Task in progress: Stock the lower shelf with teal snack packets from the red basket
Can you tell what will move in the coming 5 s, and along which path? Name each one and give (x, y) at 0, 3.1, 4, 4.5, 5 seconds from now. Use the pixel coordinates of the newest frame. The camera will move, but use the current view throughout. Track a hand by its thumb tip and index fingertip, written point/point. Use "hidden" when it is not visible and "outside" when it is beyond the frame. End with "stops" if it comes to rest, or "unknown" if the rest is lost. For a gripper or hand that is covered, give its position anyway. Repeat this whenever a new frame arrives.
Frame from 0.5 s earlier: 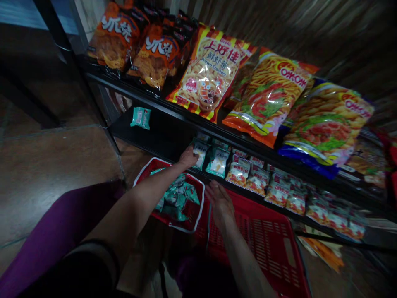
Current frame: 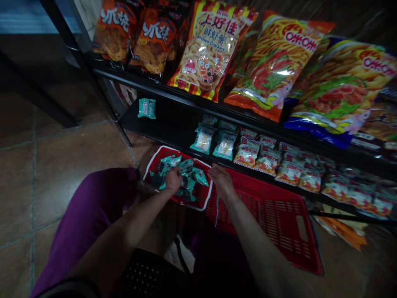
left hand: (178, 173)/(181, 169) (201, 143)/(199, 133) unknown

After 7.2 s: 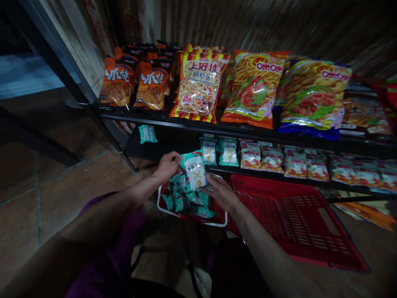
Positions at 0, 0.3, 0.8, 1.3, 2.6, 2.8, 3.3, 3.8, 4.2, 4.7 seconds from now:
teal snack packet: (194, 171) (194, 167) (195, 166) (193, 166) (208, 174) (209, 174) (207, 178) (212, 183) (208, 166) (201, 154)
left hand: (180, 157)/(181, 161) (181, 153)/(181, 156) (187, 151)/(184, 153) (186, 151)/(184, 153) (200, 173)/(200, 171) (204, 182)/(203, 176) (196, 184)/(200, 176) (201, 185)/(201, 185) (197, 174)/(197, 175) (195, 168)/(194, 168)
right hand: (206, 176)/(203, 174) (205, 176)/(203, 171) (203, 176)/(202, 170) (201, 176)/(200, 170) (219, 164)/(216, 165) (221, 164)/(220, 166) (217, 165)/(218, 163) (225, 163)/(225, 164) (234, 162)/(236, 159) (208, 169)/(210, 171)

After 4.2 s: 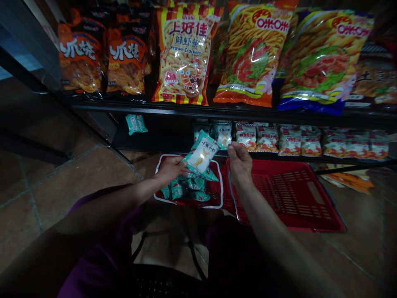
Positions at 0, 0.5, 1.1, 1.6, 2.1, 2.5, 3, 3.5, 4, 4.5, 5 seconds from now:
teal snack packet: (202, 154) (194, 142) (192, 149) (186, 148) (187, 148) (186, 145) (185, 151) stops
left hand: (190, 164)/(191, 165) (187, 157)/(187, 157) (187, 151)/(189, 152) (186, 149)/(184, 150) (186, 150)/(184, 151) (185, 149)/(182, 149) (173, 138)/(174, 141) (167, 137)/(167, 140) stops
right hand: (229, 147)/(231, 144) (201, 158)/(203, 160) (201, 160)/(205, 159) (200, 159)/(204, 161) (199, 160)/(204, 161) (198, 160)/(202, 160) (198, 163)/(201, 161) (193, 165)/(198, 164) (196, 164)/(201, 164) (197, 165)/(201, 163) (198, 161)/(201, 164)

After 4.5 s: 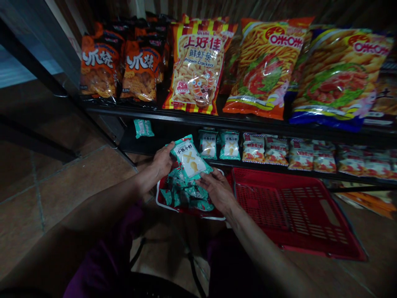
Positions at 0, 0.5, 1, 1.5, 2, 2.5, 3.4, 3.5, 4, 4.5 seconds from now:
teal snack packet: (190, 158) (188, 157) (189, 158) (191, 159) (191, 160) (192, 159) (204, 150) (206, 149) (198, 150) (192, 156)
left hand: (174, 143)/(173, 146) (175, 142)/(174, 144) (177, 140)/(176, 143) (179, 145)/(177, 143) (179, 144)/(176, 143) (179, 142)/(177, 143) (184, 144)/(184, 146) (184, 141)/(187, 145) (181, 140)/(183, 142) (181, 143)/(180, 145)
right hand: (203, 173)/(206, 172) (204, 170)/(207, 173) (202, 171)/(207, 174) (205, 172)/(211, 169) (203, 172)/(207, 171) (204, 172)/(208, 169) (219, 166)/(223, 159) (220, 166)/(221, 159) (206, 175)/(198, 169) (213, 168)/(216, 164)

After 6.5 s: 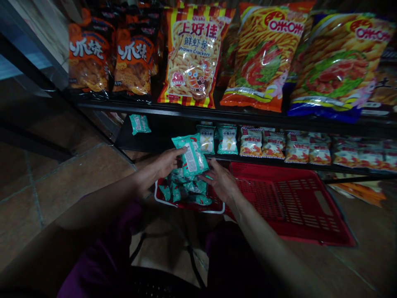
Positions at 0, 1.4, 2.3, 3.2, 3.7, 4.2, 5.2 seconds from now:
teal snack packet: (192, 155) (190, 154) (192, 153) (193, 152) (193, 151) (193, 152) (187, 145)
left hand: (188, 148)/(188, 152) (185, 145)/(186, 149) (187, 147)/(191, 150) (192, 156)/(191, 151) (195, 158)/(193, 150) (195, 159)/(193, 152) (189, 149)/(187, 144)
right hand: (212, 158)/(205, 162) (200, 167)/(205, 163) (198, 168)/(201, 163) (198, 168)/(203, 160) (199, 169)/(198, 155) (198, 171)/(198, 155) (201, 169)/(195, 162)

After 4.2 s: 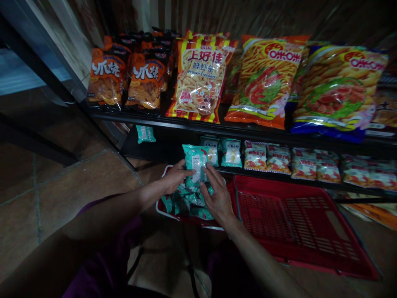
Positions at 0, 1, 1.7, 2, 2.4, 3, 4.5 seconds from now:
teal snack packet: (197, 164) (191, 157) (196, 162) (198, 162) (207, 165) (204, 166) (196, 168)
left hand: (199, 171)/(197, 163) (193, 161)/(191, 156) (198, 168)/(197, 160) (199, 171)/(197, 160) (197, 166)/(199, 160) (191, 161)/(191, 160) (192, 163)/(186, 157)
right hand: (202, 183)/(201, 167) (204, 182)/(199, 175) (203, 183)/(200, 169) (202, 183)/(204, 167) (200, 180)/(214, 164) (210, 176)/(207, 171) (196, 182)/(199, 177)

